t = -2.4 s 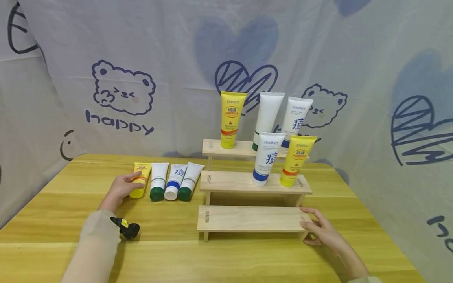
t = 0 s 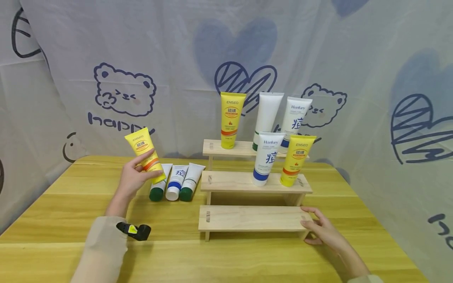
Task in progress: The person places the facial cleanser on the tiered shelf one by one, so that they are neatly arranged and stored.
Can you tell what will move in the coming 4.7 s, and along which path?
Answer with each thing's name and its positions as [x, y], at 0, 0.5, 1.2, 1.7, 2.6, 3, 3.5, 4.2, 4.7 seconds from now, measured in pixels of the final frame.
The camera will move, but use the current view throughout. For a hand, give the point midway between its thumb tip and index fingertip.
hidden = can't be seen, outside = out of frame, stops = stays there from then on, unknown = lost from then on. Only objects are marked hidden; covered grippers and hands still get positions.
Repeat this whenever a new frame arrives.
yellow facial cleanser tube: [147, 155] [160, 151] [184, 149] [208, 150] [231, 155] stops
left hand: [159, 158] [169, 153] [190, 152] [211, 154] [232, 161] [232, 164] [227, 169] [206, 165] [186, 165]

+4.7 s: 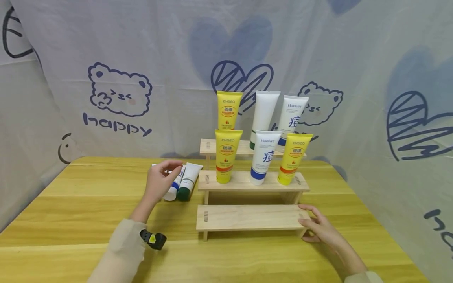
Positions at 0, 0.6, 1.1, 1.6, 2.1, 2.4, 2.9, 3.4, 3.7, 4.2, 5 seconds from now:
white tube with green cap: [157, 182] [157, 182] [157, 182] [157, 182] [157, 181] [158, 181] [158, 180] [157, 178] [155, 176] [152, 175] [162, 165]
left hand: [183, 165] [164, 168] [157, 173] [158, 176] [161, 176] [163, 177] [163, 179] [160, 178] [157, 176] [158, 176] [168, 166]

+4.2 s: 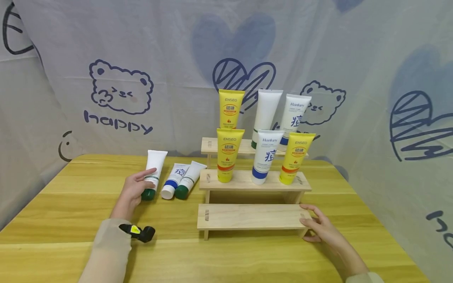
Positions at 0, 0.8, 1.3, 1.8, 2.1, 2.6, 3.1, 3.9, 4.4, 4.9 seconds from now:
white tube with green cap: [153, 174] [163, 164] [170, 159] [188, 164] [202, 170] [227, 181] [257, 188] [284, 188] [298, 191] [302, 192]
left hand: [159, 175] [169, 165] [177, 160] [192, 165] [205, 170] [229, 179] [259, 186] [286, 190] [297, 194] [300, 196]

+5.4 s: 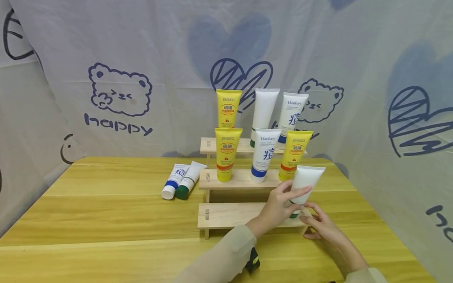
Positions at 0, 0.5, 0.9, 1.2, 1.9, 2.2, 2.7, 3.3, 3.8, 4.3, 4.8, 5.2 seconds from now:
left hand: [301, 195] [293, 198] [283, 199] [275, 201] [255, 208] [241, 205] [222, 195] [188, 176] [174, 170] [174, 173] [175, 176] [177, 181]

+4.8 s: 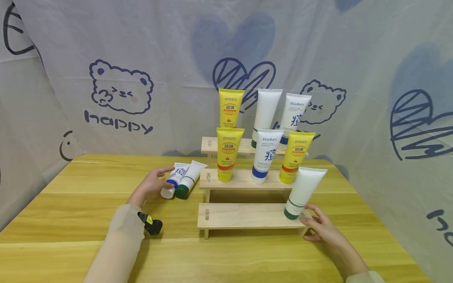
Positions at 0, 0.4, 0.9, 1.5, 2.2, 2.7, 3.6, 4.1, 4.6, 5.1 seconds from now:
white and blue Hankey tube: [175, 180] [173, 182] [172, 183] [167, 178] [165, 175] [166, 167] [174, 161] [188, 169] [207, 179] [226, 186]
left hand: [175, 175] [177, 181] [176, 182] [173, 177] [171, 175] [175, 169] [181, 161] [193, 169] [210, 179] [230, 186]

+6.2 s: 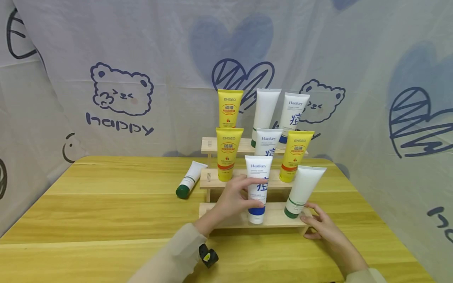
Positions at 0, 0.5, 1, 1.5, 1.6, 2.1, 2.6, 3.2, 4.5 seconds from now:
white and blue Hankey tube: [258, 189] [269, 189] stops
left hand: [262, 190] [271, 194] [272, 196] [270, 197] [269, 197] [255, 193] [243, 196] [217, 195] [184, 177]

